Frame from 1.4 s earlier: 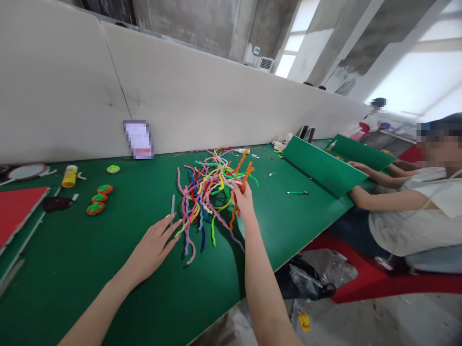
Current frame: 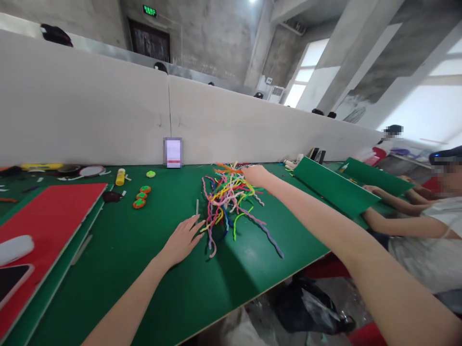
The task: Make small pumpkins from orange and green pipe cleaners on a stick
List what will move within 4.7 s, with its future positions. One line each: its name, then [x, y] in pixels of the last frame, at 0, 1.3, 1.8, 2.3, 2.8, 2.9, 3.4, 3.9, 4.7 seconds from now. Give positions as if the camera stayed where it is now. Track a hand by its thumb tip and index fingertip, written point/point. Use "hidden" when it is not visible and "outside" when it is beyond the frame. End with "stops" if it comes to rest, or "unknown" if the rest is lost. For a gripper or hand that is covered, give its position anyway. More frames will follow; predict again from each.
pile of colorful pipe cleaners: [227, 195] [231, 194] [238, 192] [249, 190] stops
translucent white stick: [197, 208] [198, 209] [197, 208] [197, 207] [197, 207] [197, 208] [196, 207] [191, 207] [183, 210]
single orange pipe cleaner: [235, 170] [209, 199] [211, 204] [232, 196] [222, 212] [219, 216] [206, 215] [209, 223] [198, 223]
pair of orange pipe cleaners: [231, 169] [205, 197] [208, 200] [230, 192] [221, 208] [218, 211] [205, 200] [210, 203] [214, 198]
left hand: [202, 236]/[205, 223] [202, 236]/[204, 224] [202, 236]/[205, 223] [201, 236]/[205, 223] [201, 236]/[205, 222] [200, 236]/[204, 222] [199, 236]/[202, 226] [189, 226]/[193, 218] [179, 219]/[178, 219]
right hand: [245, 173]/[242, 169] [228, 204]/[223, 205] [223, 209]/[220, 207] [241, 202]/[240, 203] [234, 219]/[232, 219] [227, 225]/[224, 228] [201, 206]/[197, 215] [203, 210]/[203, 213] [223, 207]/[225, 202]

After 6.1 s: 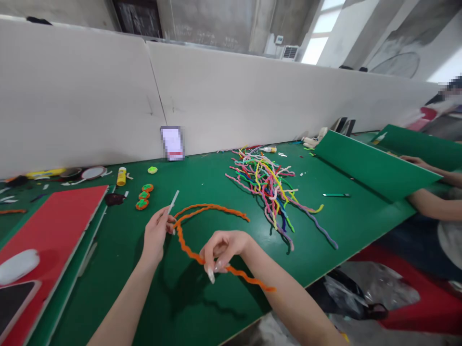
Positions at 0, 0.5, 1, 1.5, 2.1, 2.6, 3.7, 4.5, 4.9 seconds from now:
translucent white stick: [173, 203] [160, 194] [182, 199] [190, 199] [197, 202] [196, 206] [186, 223] [186, 219] [184, 223]
single orange pipe cleaner: [207, 262] [236, 205] [219, 220] [210, 237] [195, 257] [177, 256] [195, 284] [197, 264] [196, 264]
left hand: [170, 211]/[171, 208] [161, 209]/[160, 206] [176, 211]/[177, 209] [183, 212]/[184, 204] [186, 216]/[190, 208] [183, 214]/[186, 214] [207, 226]/[201, 213] [205, 225]/[210, 238] [206, 227]/[210, 239]
right hand: [219, 266]/[207, 265] [230, 197]/[233, 195] [215, 212]/[213, 204] [208, 236]/[200, 227] [196, 271]/[186, 269] [212, 209]/[201, 215] [208, 208]/[199, 218] stops

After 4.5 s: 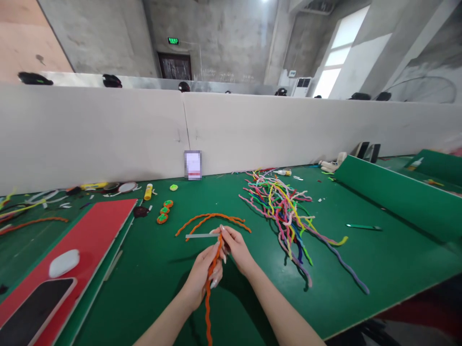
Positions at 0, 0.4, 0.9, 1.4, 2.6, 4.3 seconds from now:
translucent white stick: [201, 235] [200, 239] [201, 237] [202, 244] [195, 243] [193, 282]
single orange pipe cleaner: [209, 284] [207, 282] [211, 292] [202, 304] [209, 309] [167, 321]
left hand: [219, 243]/[222, 257] [219, 245]/[222, 258] [224, 251]/[221, 265] [222, 253]/[219, 266] [202, 236]/[203, 257] [215, 250]/[211, 264]
right hand: [223, 227]/[213, 233] [221, 228]/[211, 236] [224, 226]/[214, 236] [219, 231]/[219, 240] [213, 243]/[218, 257] [216, 269]/[228, 276]

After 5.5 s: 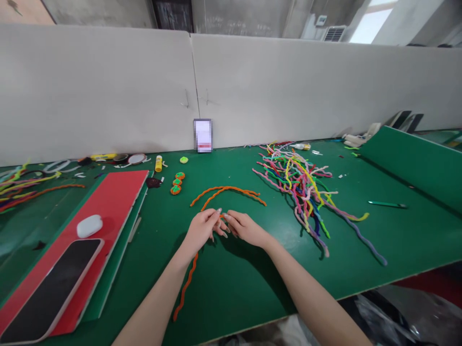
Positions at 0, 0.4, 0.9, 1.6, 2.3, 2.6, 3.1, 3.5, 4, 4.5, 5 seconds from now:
translucent white stick: hidden hidden [222, 201] [214, 238] [217, 215] [219, 206] [230, 204] [216, 245] [218, 224] [220, 205] [240, 229]
single orange pipe cleaner: [193, 266] [193, 235] [239, 216] [205, 237] [231, 214] [237, 214] [243, 211] [229, 221] [230, 215] [226, 236] [223, 248]
left hand: [223, 211]/[222, 223] [232, 222]/[233, 223] [238, 224]/[237, 234] [218, 207]/[213, 220] [229, 217]/[230, 229] [236, 225]/[235, 238] [237, 220]/[233, 233] [225, 212]/[222, 224] [227, 215]/[228, 227] [239, 222]/[240, 231] [240, 227]/[241, 243]
right hand: [227, 217]/[232, 229] [232, 208]/[237, 220] [245, 197]/[246, 211] [228, 222]/[240, 231] [234, 208]/[239, 222] [239, 202]/[244, 216] [246, 201]/[251, 217] [235, 220]/[245, 231] [234, 209]/[245, 221] [245, 201]/[247, 218] [248, 208]/[257, 222]

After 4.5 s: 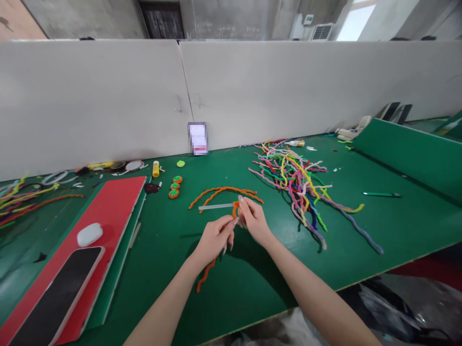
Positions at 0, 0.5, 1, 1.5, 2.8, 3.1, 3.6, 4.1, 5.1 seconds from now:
translucent white stick: [217, 206] [237, 227] [220, 246] hidden [208, 222] [209, 211] [211, 210] stops
single orange pipe cleaner: [224, 235] [222, 246] [227, 224] [229, 217] [225, 218] [224, 217] [223, 217] [227, 219] [229, 214]
left hand: [236, 221]/[238, 230] [237, 226]/[239, 241] [224, 214]/[223, 231] [226, 214]/[228, 223] [226, 221]/[227, 230] [224, 219]/[227, 230] [228, 219]/[228, 226] [234, 222]/[234, 218] [231, 218]/[230, 215]
right hand: [241, 200]/[244, 216] [244, 206]/[254, 219] [235, 221]/[249, 228] [231, 211]/[240, 223] [225, 210]/[224, 219] [223, 211]/[225, 221] [226, 212]/[223, 218] [230, 214]/[226, 217] [233, 208]/[236, 223]

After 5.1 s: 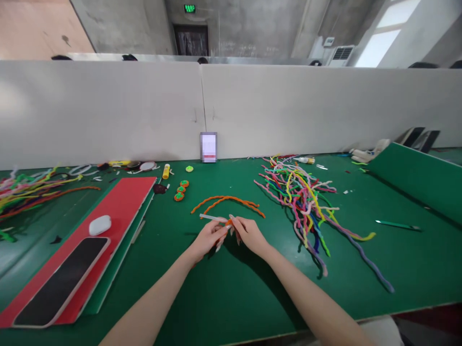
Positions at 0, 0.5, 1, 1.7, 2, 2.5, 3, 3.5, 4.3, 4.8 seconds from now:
translucent white stick: [214, 218] [214, 237] [213, 246] [216, 255] [219, 255] [225, 265] [225, 264] [220, 265] [220, 260] [224, 235]
single orange pipe cleaner: [228, 223] [231, 231] [232, 239] [231, 243] [231, 238] [231, 242] [204, 268] [200, 269] [202, 268] [208, 253]
left hand: [229, 227]/[229, 225] [234, 237]/[232, 245] [233, 241]/[231, 250] [230, 244]/[225, 255] [227, 239]/[224, 252] [226, 242]/[227, 250] [228, 244]/[230, 251] [234, 246]/[228, 250] [233, 240]/[226, 247] [225, 223]/[227, 224]
right hand: [232, 218]/[234, 234] [232, 219]/[243, 240] [231, 228]/[247, 244] [227, 231]/[240, 248] [229, 224]/[234, 242] [227, 230]/[234, 242] [227, 233]/[232, 242] [227, 232]/[232, 242] [232, 222]/[234, 237] [226, 239]/[220, 250]

